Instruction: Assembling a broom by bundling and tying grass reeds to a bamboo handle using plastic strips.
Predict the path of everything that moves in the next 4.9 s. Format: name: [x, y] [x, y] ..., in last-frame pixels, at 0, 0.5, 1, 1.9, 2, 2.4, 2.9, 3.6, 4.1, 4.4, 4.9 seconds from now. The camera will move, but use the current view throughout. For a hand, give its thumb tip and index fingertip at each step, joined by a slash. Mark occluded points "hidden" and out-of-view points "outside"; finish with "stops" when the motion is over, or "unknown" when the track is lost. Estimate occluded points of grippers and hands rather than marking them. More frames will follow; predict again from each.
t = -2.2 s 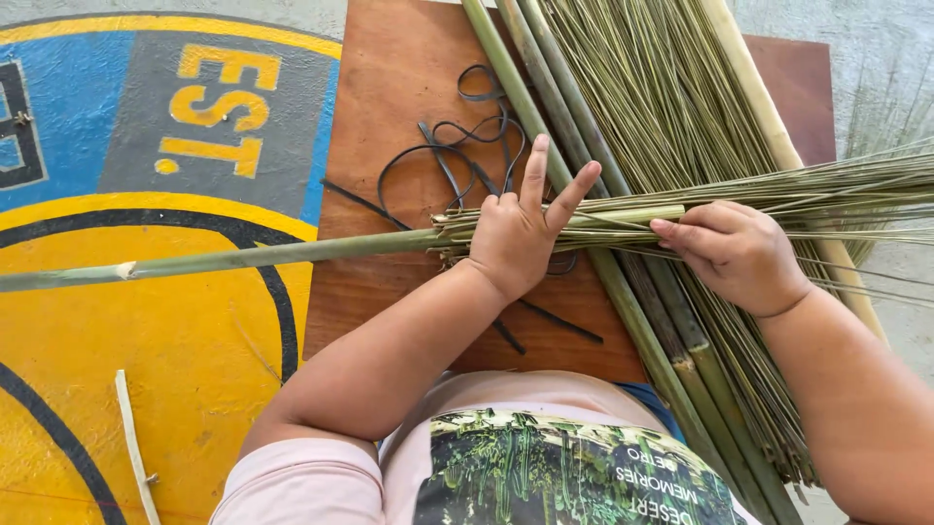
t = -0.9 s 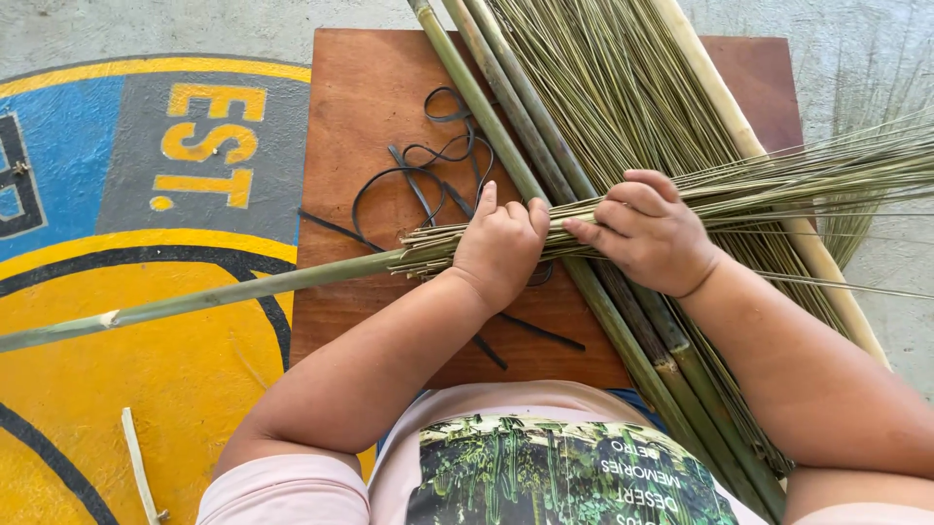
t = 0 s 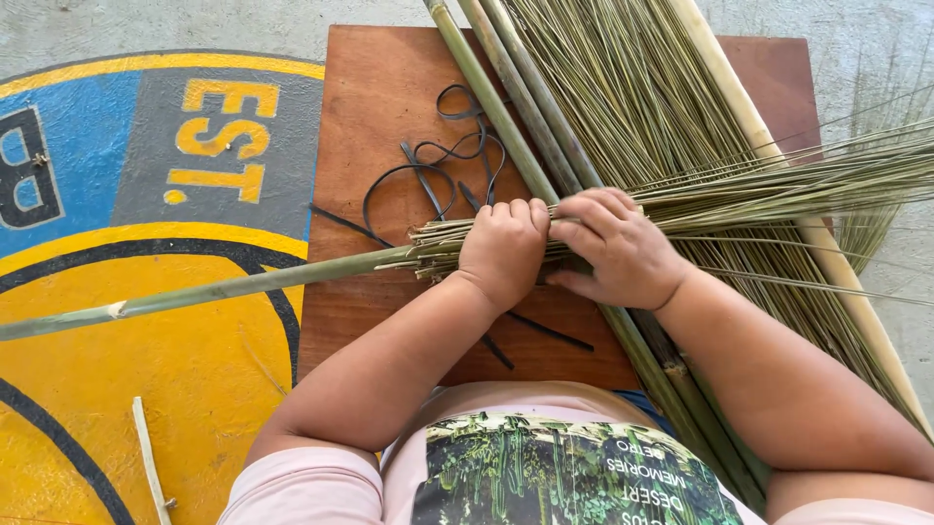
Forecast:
grass reed bundle on a green bamboo handle: [558, 229] [534, 239] [569, 227] [614, 212] [609, 215] [612, 218] [625, 212] [645, 215] stops
left hand: [535, 236]/[531, 212] [457, 273]/[416, 174] [292, 216]/[267, 250] [531, 247]/[554, 169] [539, 267]/[543, 166] [548, 198]/[521, 116] [594, 276]/[599, 161] [585, 229]/[596, 194] [584, 225]/[594, 190] [583, 227]/[593, 187] [583, 226]/[591, 197]
right hand: [553, 276]/[553, 226] [544, 265]/[560, 206] [584, 259]/[611, 200] [630, 254]/[658, 185] [629, 257]/[656, 186] [629, 258]/[657, 187] [625, 258]/[650, 192] [703, 191]/[727, 204] [692, 174]/[720, 202] [708, 175]/[742, 200] [669, 245]/[681, 179]

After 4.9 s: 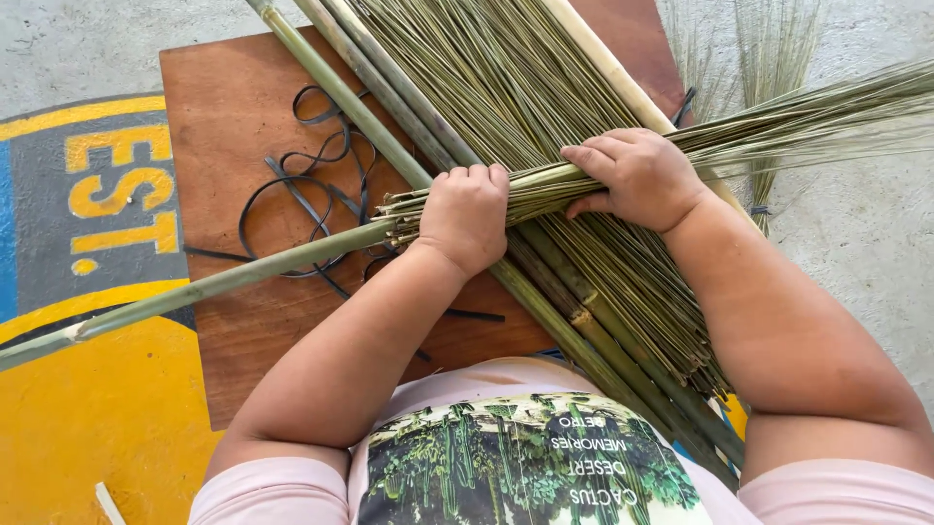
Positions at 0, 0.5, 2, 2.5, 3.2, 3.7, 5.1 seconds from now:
grass reed bundle on a green bamboo handle: [540, 188] [532, 190] [512, 193] [514, 192] [524, 195] [527, 195] [515, 201]
left hand: [489, 213]/[490, 183] [505, 234]/[492, 186] [472, 228]/[475, 184] [474, 211]/[476, 188] [488, 197]/[488, 179] [486, 203]/[488, 184] [521, 205]/[523, 211]
right hand: [571, 215]/[565, 149] [563, 203]/[557, 156] [550, 228]/[530, 183] [556, 220]/[528, 183] [567, 230]/[545, 196] [569, 231]/[541, 202] [557, 181]/[553, 174]

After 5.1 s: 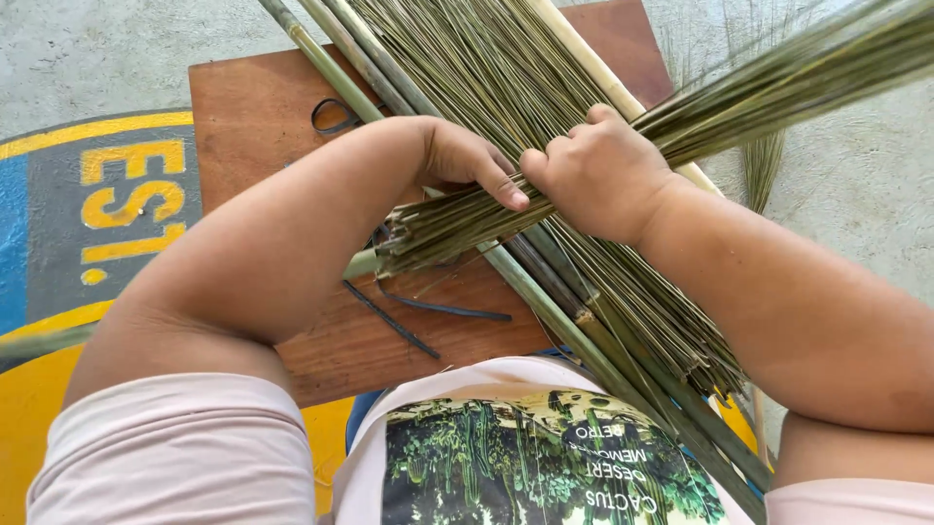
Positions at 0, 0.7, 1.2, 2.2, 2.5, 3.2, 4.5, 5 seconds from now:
grass reed bundle on a green bamboo handle: [518, 201] [499, 192] [488, 201] [397, 198] [354, 198] [384, 192] [405, 192] [405, 194]
black plastic strip: [430, 306] [430, 306] [430, 306] [430, 306] [419, 319] [406, 327] [429, 305] [438, 301]
left hand: [525, 205]/[525, 212] [496, 255]/[510, 236] [476, 279]/[494, 258] [405, 241]/[441, 193] [368, 230]/[388, 184] [396, 235]/[413, 200] [416, 250]/[431, 225] [411, 241]/[434, 222]
right hand: [559, 181]/[555, 175] [506, 149]/[496, 127] [505, 91]/[491, 69] [482, 153]/[466, 148] [496, 337]/[504, 315] [650, 110]/[592, 166] [415, 235]/[410, 223] [431, 243]/[408, 230]

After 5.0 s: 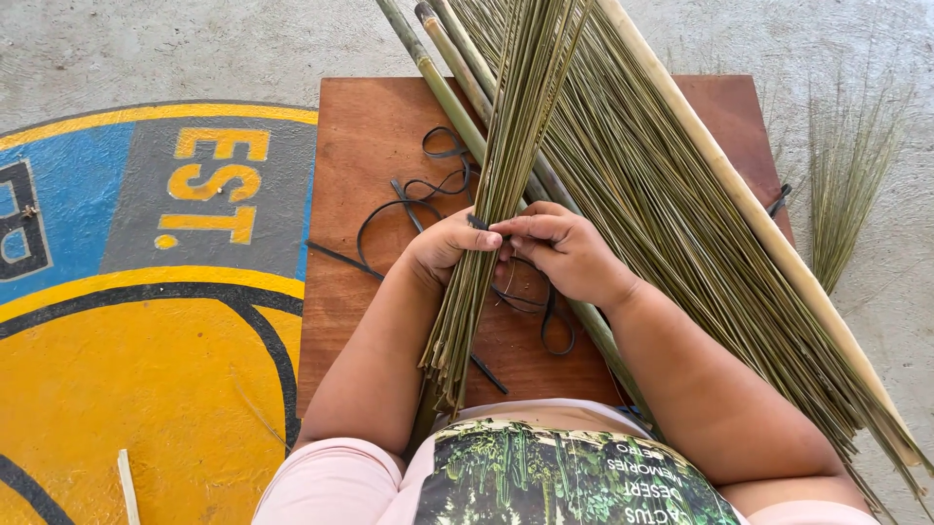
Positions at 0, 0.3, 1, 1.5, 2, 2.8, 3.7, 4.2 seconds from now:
grass reed bundle on a green bamboo handle: [498, 197] [499, 194] [500, 194] [499, 200] [499, 201] [508, 196] [517, 200] [523, 209]
black plastic strip: [549, 299] [549, 302] [543, 306] [551, 296] [534, 282] [539, 267] [543, 287] [539, 284]
left hand: [497, 241]/[516, 227] [500, 226]/[513, 224] [484, 216]/[517, 215] [499, 245]/[512, 223] [503, 241]/[513, 228] [517, 245]/[528, 203] [534, 248]/[535, 200] [536, 257]/[538, 210]
right hand: [514, 247]/[495, 231] [514, 243]/[499, 231] [518, 243]/[483, 217] [498, 206]/[478, 164] [485, 205]/[481, 189] [497, 209]/[527, 190] [505, 215]/[520, 191] [518, 222]/[520, 207]

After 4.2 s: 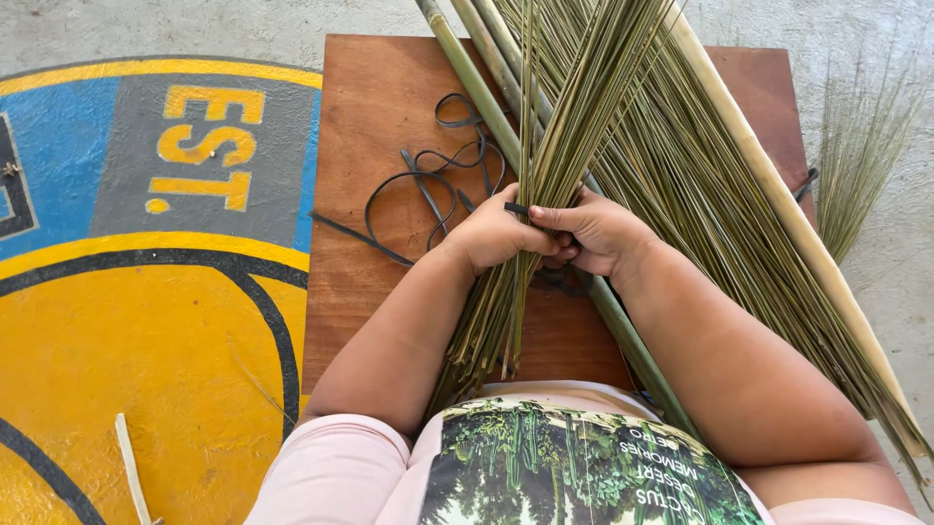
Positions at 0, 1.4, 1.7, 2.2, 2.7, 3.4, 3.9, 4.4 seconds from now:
grass reed bundle on a green bamboo handle: [543, 197] [523, 198] [523, 194] [529, 187] [537, 187] [540, 182] [540, 182] [523, 185]
black plastic strip: [558, 274] [560, 288] [550, 284] [548, 281] [558, 280] [568, 261] [562, 261] [565, 250]
left hand: [555, 247]/[557, 198] [532, 237]/[544, 223] [534, 239]/[543, 221] [530, 238]/[545, 209] [543, 224]/[550, 207] [547, 223]/[550, 213] [543, 219]/[550, 217] [523, 234]/[538, 218]
right hand: [538, 210]/[539, 195] [491, 180]/[531, 172] [498, 187]/[537, 179] [526, 207]/[540, 209] [545, 202]/[562, 179] [543, 206]/[552, 178] [556, 206]/[550, 183] [565, 263]/[596, 266]

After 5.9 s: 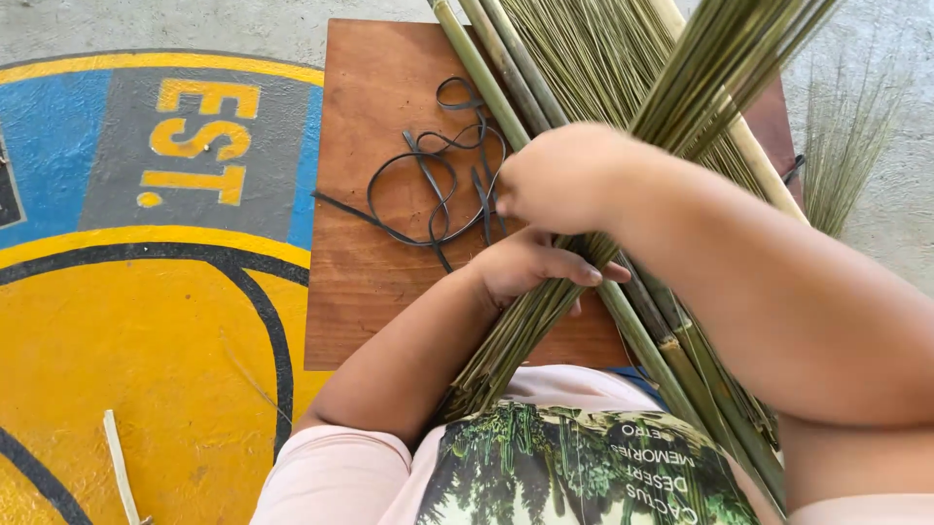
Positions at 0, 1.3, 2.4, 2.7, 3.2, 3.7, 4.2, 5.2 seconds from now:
grass reed bundle on a green bamboo handle: [587, 241] [576, 193] [527, 187] [527, 183] [531, 178] [521, 179] [513, 183] [551, 215]
black plastic strip: [487, 211] hidden [516, 260] [655, 242] [739, 180] [710, 252] [631, 270] [528, 177]
left hand: [590, 278]/[618, 238] [575, 250]/[579, 192] [535, 215]/[535, 172] [532, 214]/[534, 166] [537, 215]/[539, 167] [522, 219]/[523, 180] [513, 222]/[525, 186] [556, 243]/[561, 207]

